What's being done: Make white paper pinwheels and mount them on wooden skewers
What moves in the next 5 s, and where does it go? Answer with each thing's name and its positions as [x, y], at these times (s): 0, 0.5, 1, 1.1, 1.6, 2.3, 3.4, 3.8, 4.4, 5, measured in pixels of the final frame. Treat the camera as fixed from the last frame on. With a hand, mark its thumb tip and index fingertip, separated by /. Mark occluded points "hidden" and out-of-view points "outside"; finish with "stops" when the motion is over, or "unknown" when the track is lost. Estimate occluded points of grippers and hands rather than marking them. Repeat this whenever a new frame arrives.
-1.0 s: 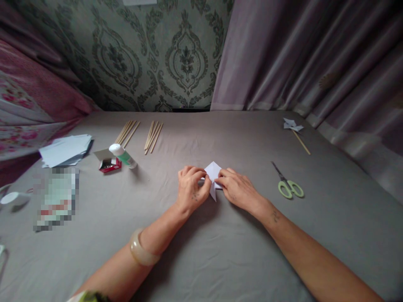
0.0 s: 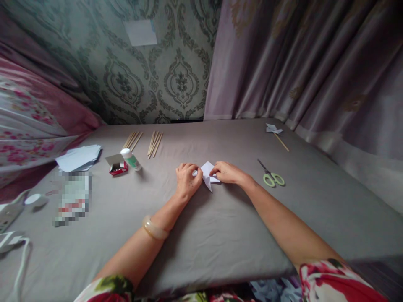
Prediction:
left hand: [199, 169]/[201, 172] [200, 169]/[202, 173] [204, 173]/[205, 175] [206, 177]/[206, 174] [203, 182]/[203, 171] [199, 176]/[204, 169] [202, 176]/[207, 173] [206, 177]/[208, 177] stops
right hand: [219, 176]/[209, 177] [217, 175]/[208, 175] [225, 170]/[218, 169] [227, 170]/[221, 168] [227, 175]/[222, 173] [210, 186]/[211, 185] [209, 183]/[207, 187] [208, 182]/[210, 190] [207, 183]/[210, 189] [223, 178]/[218, 180]

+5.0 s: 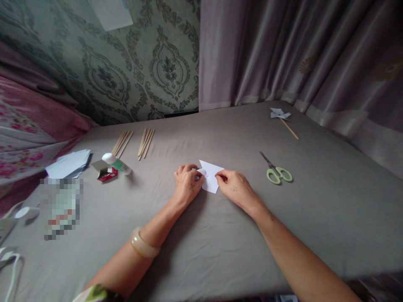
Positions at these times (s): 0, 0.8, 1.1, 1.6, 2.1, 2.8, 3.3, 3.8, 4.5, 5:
left hand: [202, 177]/[203, 178] [202, 177]/[203, 179] [203, 178]/[203, 179] [201, 179]/[204, 180] [206, 185]/[207, 184] [207, 184]/[207, 183] [203, 181]/[206, 179] [199, 179]/[203, 178] stops
right hand: [218, 178]/[214, 179] [213, 183]/[206, 180] [212, 183]/[207, 181] [214, 179]/[206, 178] [213, 178]/[206, 179] [215, 180]/[206, 179] [220, 182]/[212, 179] [213, 193]/[211, 192] [209, 189]/[208, 191] [210, 188]/[211, 190]

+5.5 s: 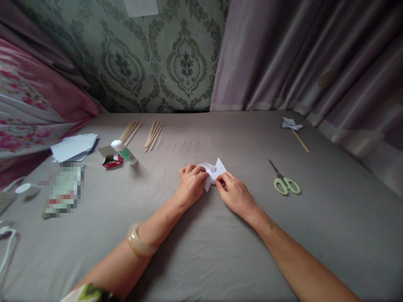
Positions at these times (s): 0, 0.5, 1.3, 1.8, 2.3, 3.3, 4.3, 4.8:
right hand: [218, 182]/[216, 185] [219, 178]/[217, 181] [219, 178]/[218, 181] [219, 178]/[218, 180] [219, 177]/[216, 179] [217, 178]/[212, 175] [223, 175]/[214, 172] [221, 181]/[214, 180]

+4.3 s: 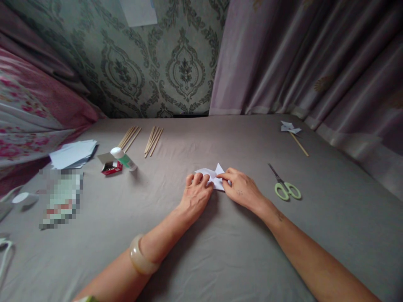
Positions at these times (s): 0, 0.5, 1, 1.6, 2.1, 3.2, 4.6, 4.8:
left hand: [209, 189]/[212, 186] [208, 189]/[212, 186] [208, 190]/[212, 186] [208, 187]/[211, 186] [202, 181]/[207, 180] [215, 190]/[218, 185] [189, 174]/[195, 170] [159, 169]/[161, 164]
right hand: [224, 181]/[215, 178] [222, 187]/[215, 186] [221, 185]/[213, 182] [220, 186]/[212, 184] [222, 184]/[212, 180] [223, 183]/[213, 179] [224, 193]/[216, 196] [224, 193]/[217, 197]

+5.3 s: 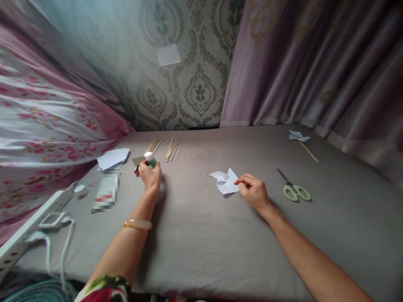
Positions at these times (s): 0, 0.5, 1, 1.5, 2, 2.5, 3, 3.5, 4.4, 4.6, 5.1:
green and white glue stick: [152, 161] [182, 157] [228, 172] [244, 170] [239, 170] [231, 173] [227, 173] [222, 171] [229, 170] [241, 165] [256, 165]
left hand: [159, 162]/[151, 162] [189, 160]/[185, 162] [234, 175]/[233, 174] [222, 185]/[226, 185] stops
right hand: [242, 183]/[235, 187] [244, 177]/[238, 177] [230, 181]/[229, 174] [247, 171]/[246, 169] [240, 174]/[242, 168] [234, 177]/[228, 171] [228, 176]/[222, 172] [224, 175]/[219, 173] [229, 170]/[228, 167] [239, 162]/[247, 162] [254, 171]/[245, 174]

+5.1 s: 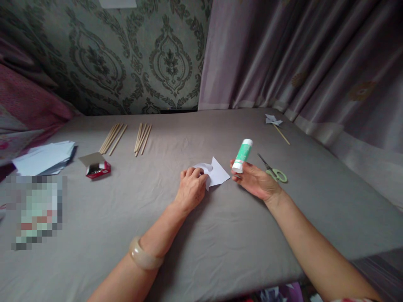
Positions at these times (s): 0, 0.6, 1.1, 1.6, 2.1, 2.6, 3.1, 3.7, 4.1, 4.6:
left hand: [204, 181]/[209, 180] [205, 181]/[209, 180] [205, 181]/[209, 180] [205, 181]/[208, 180] [204, 181]/[208, 180] [204, 181]/[208, 180] [204, 181]/[209, 181] [204, 181]/[209, 181] [206, 181]/[209, 180] [216, 186]/[215, 183]
right hand: [240, 163]/[229, 165] [238, 171]/[243, 169] [216, 185]/[214, 184] [217, 177]/[214, 176] [217, 177]/[210, 175] [216, 177]/[209, 176] [216, 178]/[209, 176] [215, 178]/[208, 177] [217, 178]/[210, 177] [216, 175]/[212, 181]

